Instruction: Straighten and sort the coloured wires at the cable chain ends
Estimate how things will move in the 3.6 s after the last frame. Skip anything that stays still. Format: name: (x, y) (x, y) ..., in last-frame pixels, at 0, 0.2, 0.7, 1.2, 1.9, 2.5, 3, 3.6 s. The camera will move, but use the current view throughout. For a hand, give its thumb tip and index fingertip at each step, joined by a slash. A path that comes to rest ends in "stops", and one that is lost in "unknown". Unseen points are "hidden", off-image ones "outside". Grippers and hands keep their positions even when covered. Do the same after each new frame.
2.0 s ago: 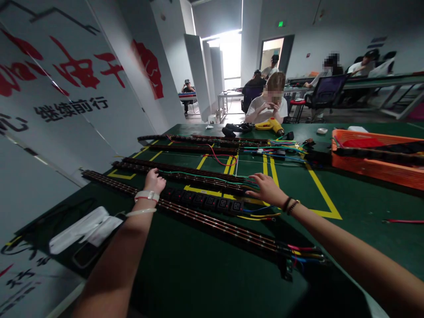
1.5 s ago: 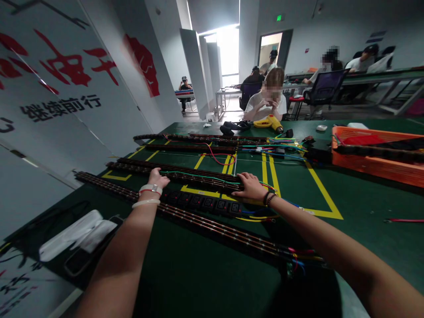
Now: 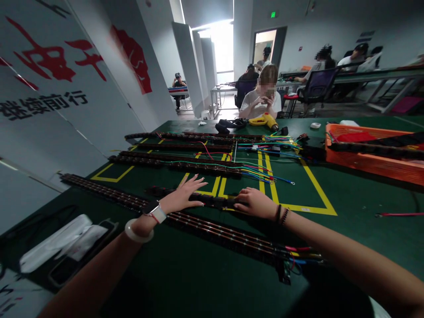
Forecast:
long black cable chain: (174, 219) (174, 219) (174, 219) (174, 219) (174, 219) (169, 229) (171, 229) (170, 221)
short black cable chain: (193, 199) (194, 194) (196, 186) (195, 186) (198, 178) stops
left hand: (204, 204)/(208, 185) (202, 186)/(202, 174) (194, 189)/(191, 176) (191, 192)/(187, 190) (209, 240)/(212, 220) (211, 236)/(216, 223) (211, 226)/(214, 206) (214, 218)/(215, 197)
right hand: (235, 206)/(234, 201) (235, 192)/(240, 196) (236, 187)/(244, 185) (229, 192)/(236, 185) (242, 206)/(245, 198) (286, 264)/(289, 257) (282, 248)/(281, 245) (287, 244)/(286, 244)

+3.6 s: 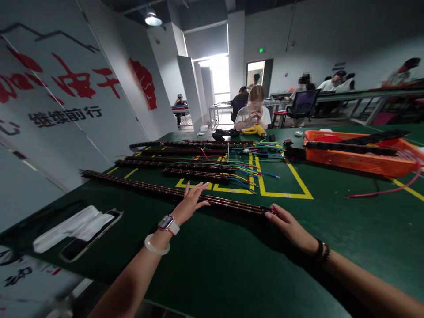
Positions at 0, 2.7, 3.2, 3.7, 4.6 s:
long black cable chain: (172, 193) (163, 189) stops
right hand: (266, 214)/(267, 218) (262, 202)/(261, 198) (262, 201)/(260, 199) (259, 208)/(256, 208) (260, 218)/(256, 212)

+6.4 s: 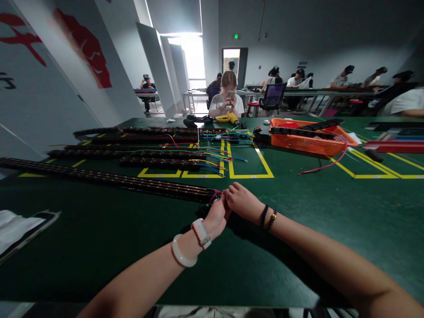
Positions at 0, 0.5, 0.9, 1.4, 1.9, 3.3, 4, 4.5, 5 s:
left hand: (228, 191)/(229, 193) (226, 190)/(231, 195) (226, 189)/(231, 196) (227, 192)/(235, 194) (227, 190)/(236, 194) (227, 192)/(237, 197) (228, 193)/(238, 194) (241, 203)/(248, 214) (243, 204)/(249, 214)
right hand: (228, 201)/(228, 201) (238, 199)/(240, 199) (239, 198)/(241, 202) (233, 185)/(234, 189) (223, 172)/(227, 175) (234, 186)/(241, 189) (234, 198)/(247, 205) (234, 200)/(248, 206) (230, 193)/(230, 182)

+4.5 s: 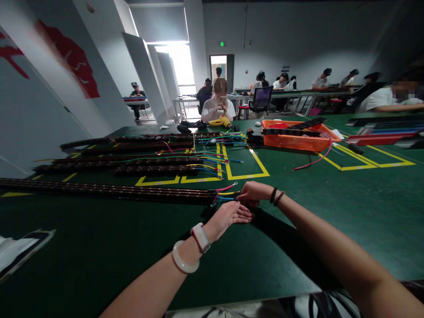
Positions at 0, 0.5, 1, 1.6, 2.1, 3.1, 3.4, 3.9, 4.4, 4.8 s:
left hand: (241, 203)/(249, 212) (243, 203)/(250, 211) (243, 203)/(250, 211) (227, 191)/(238, 195) (225, 192)/(230, 194) (226, 191)/(236, 195) (229, 193)/(237, 196) stops
right hand: (234, 200)/(247, 205) (230, 194)/(229, 184) (227, 201)/(230, 195) (228, 197)/(233, 198) (230, 202)/(228, 201) (239, 194)/(243, 197) (232, 184)/(237, 188) (223, 179)/(229, 183) (238, 201)/(250, 204) (233, 189)/(238, 194)

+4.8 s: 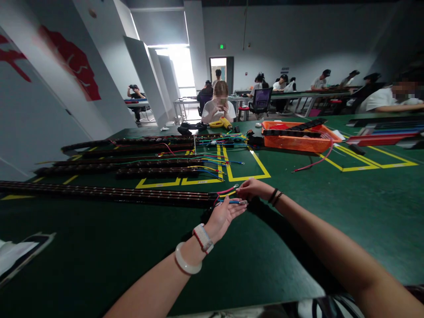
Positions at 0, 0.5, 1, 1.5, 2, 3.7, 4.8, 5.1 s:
left hand: (230, 195)/(240, 200) (229, 196)/(240, 199) (229, 196)/(239, 198) (248, 206)/(254, 220) (247, 205)/(252, 220) unknown
right hand: (234, 190)/(239, 196) (233, 187)/(239, 193) (235, 203)/(250, 208) (234, 205)/(249, 209) (230, 199)/(227, 186) (232, 205)/(229, 201) (236, 193)/(241, 196) (232, 183)/(238, 187)

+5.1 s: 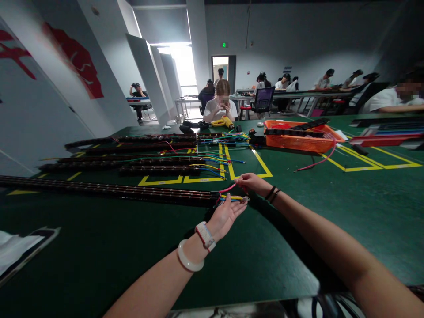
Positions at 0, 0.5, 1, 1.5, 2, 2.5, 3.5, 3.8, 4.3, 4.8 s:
left hand: (230, 194)/(242, 197) (232, 194)/(243, 198) (231, 194)/(242, 197) (231, 195)/(243, 199) (231, 195)/(242, 198) (235, 197)/(244, 201) (246, 205)/(251, 210) (245, 204)/(252, 211) (246, 203)/(252, 212) (236, 196)/(247, 202)
right hand: (234, 182)/(240, 186) (231, 180)/(238, 184) (246, 202)/(251, 206) (235, 185)/(240, 191) (241, 188)/(249, 199) (240, 196)/(248, 203) (252, 176)/(252, 182) (236, 193)/(233, 185) (231, 201)/(235, 197) (233, 198)/(238, 199)

